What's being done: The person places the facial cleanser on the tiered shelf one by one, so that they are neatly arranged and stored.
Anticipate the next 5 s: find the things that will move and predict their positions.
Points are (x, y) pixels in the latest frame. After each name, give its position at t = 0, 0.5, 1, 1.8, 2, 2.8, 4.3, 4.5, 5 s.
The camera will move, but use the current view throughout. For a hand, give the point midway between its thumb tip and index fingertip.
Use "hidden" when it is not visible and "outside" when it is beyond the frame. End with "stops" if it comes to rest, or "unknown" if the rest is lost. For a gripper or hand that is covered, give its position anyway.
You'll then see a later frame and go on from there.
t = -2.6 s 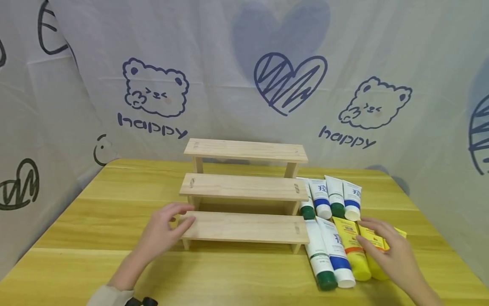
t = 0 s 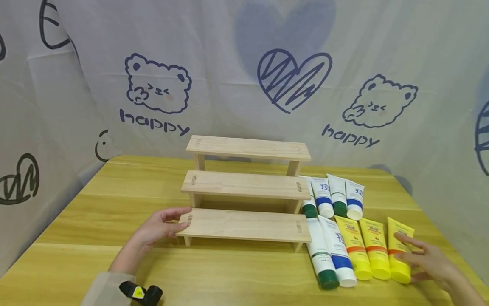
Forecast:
yellow facial cleanser tube: (400, 249) (406, 232) (400, 207) (366, 181) (355, 174) (313, 150) (256, 120) (252, 120) (251, 119)
right hand: (383, 239) (388, 222) (387, 198) (357, 175) (348, 170) (308, 153) (256, 126) (254, 125) (253, 135)

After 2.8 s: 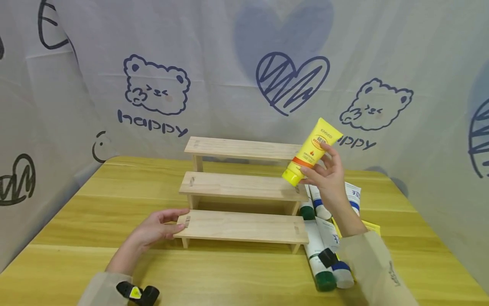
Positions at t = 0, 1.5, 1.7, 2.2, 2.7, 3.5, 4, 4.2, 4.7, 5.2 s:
yellow facial cleanser tube: (311, 152) (254, 121) (250, 122) (250, 121) (227, 116) (211, 115) stops
right hand: (306, 154) (255, 127) (253, 127) (251, 136) (231, 137) (221, 141) (238, 147) (246, 150) (259, 160) (279, 172)

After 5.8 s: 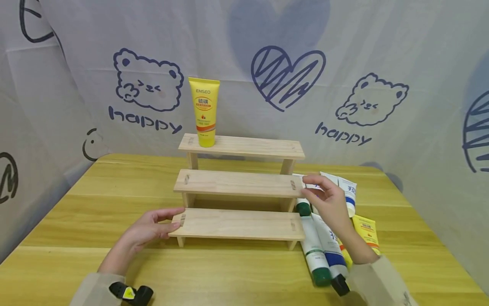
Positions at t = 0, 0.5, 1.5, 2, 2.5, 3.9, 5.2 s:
yellow facial cleanser tube: (368, 238) (368, 238) (368, 238) (368, 238) (369, 245) (364, 213) (324, 170)
right hand: (298, 184) (319, 198) (357, 226) (359, 236) (357, 233) (349, 204) (316, 169)

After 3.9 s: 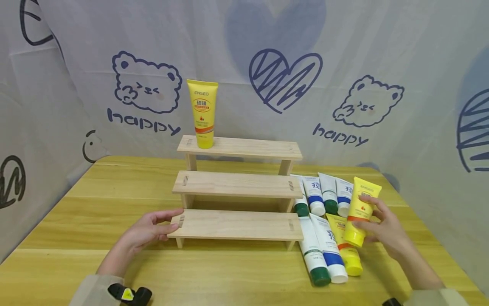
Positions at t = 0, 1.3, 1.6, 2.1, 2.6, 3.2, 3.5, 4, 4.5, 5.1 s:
yellow facial cleanser tube: (360, 212) (320, 170) (315, 163) (303, 148) (290, 131) (275, 120) (264, 119) (251, 117) (248, 117) (241, 115)
right hand: (347, 204) (314, 170) (308, 162) (297, 150) (284, 135) (272, 126) (265, 125) (254, 122) (249, 130) (242, 130)

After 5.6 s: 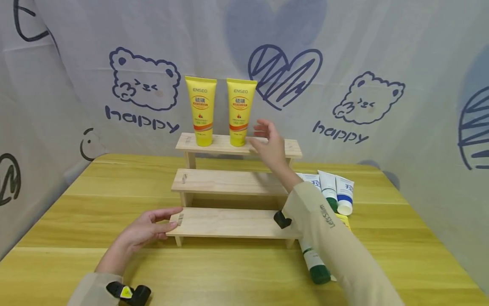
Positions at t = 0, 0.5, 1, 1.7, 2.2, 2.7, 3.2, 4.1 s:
right hand: (251, 131) (263, 138) (273, 151) (289, 165) (307, 177) (320, 189) (332, 203) (338, 222)

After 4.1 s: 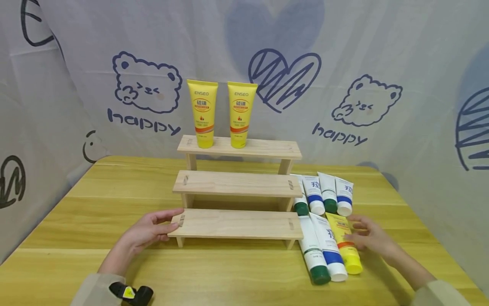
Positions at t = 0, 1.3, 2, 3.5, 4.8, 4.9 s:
yellow facial cleanser tube: (345, 243) (350, 242) (358, 232) (342, 195) (325, 159) (323, 156)
right hand: (338, 223) (338, 229) (345, 216) (338, 183) (324, 152) (322, 149)

